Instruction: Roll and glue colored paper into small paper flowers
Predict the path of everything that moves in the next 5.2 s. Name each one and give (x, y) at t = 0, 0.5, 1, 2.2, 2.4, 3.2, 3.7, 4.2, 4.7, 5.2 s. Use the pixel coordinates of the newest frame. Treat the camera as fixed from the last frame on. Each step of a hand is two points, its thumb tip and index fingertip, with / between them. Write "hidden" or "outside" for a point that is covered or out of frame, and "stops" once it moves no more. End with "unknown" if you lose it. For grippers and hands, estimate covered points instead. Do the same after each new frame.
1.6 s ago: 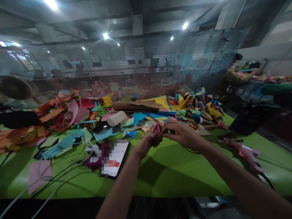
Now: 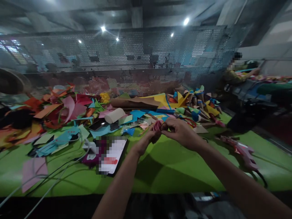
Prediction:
pink rolled paper flower: (158, 127) (156, 125) (153, 125) (157, 122) stops
left hand: (160, 132)/(161, 127) (158, 129)/(162, 126) (151, 123)/(158, 126) (161, 131)/(157, 126) (160, 129)/(157, 126) (158, 128)/(157, 123) (159, 129)/(158, 125) (157, 130)/(157, 129) (154, 125)/(154, 129) (154, 124)/(155, 127)
right hand: (161, 130)/(164, 133) (163, 128)/(162, 129) (169, 127)/(166, 128) (164, 128)/(161, 126) (165, 127)/(162, 124) (165, 127)/(162, 125) (164, 129)/(161, 126) (163, 128)/(160, 127) (164, 128)/(160, 124) (163, 128)/(160, 124)

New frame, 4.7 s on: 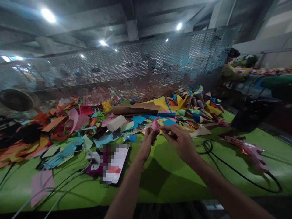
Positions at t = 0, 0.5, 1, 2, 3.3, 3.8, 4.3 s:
pink rolled paper flower: (155, 125) (156, 126) (155, 126) (150, 129) (155, 132) (155, 132) (157, 133)
right hand: (164, 133)/(159, 130) (163, 134)/(159, 129) (162, 136)/(157, 131) (163, 141)/(154, 134) unknown

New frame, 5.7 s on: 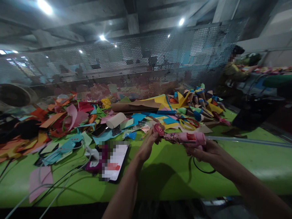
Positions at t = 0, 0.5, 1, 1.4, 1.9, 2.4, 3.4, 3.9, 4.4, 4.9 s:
pink hot glue gun: (190, 141) (191, 140) (193, 139) (199, 136) (223, 142) (245, 147) stops
left hand: (157, 131)/(162, 129) (155, 130)/(162, 130) (155, 129)/(161, 133) (154, 129)/(159, 135) (153, 129)/(159, 135) (154, 129)/(159, 136) (157, 130)/(161, 131) (157, 130)/(161, 129) (162, 136)/(162, 134) (162, 134)/(162, 133)
right hand: (186, 148)/(186, 149) (187, 148)/(189, 150) (189, 147)/(191, 150) (196, 145)/(196, 151) unknown

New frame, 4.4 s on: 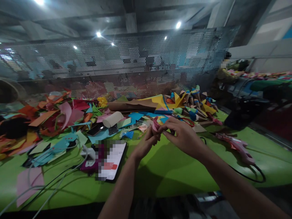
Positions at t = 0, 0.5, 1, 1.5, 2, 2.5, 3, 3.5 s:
pink rolled paper flower: (156, 125) (156, 124) (156, 124) (156, 124) (156, 124) (156, 123) (153, 123) (150, 124)
left hand: (160, 135)/(160, 132) (160, 133)/(160, 132) (160, 132)/(160, 132) (161, 132)/(160, 131) (161, 132)/(159, 131) (158, 132)/(157, 134) (158, 136)/(155, 128) (155, 134)/(152, 126)
right hand: (164, 131)/(159, 132) (165, 131)/(159, 131) (164, 131)/(158, 131) (164, 131)/(158, 132) (164, 131)/(158, 132) (164, 129)/(158, 131) (170, 125)/(166, 126) (178, 144)/(175, 145)

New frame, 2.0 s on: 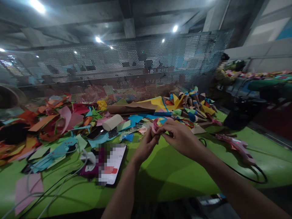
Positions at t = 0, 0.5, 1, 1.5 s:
pink rolled paper flower: (156, 126) (155, 125) (152, 126) (150, 127)
left hand: (160, 134)/(159, 134) (158, 134)/(157, 137) (158, 138)/(154, 130) (155, 137)/(152, 128)
right hand: (164, 133)/(157, 134) (164, 131)/(158, 133) (169, 127)/(166, 128) (178, 146)/(175, 147)

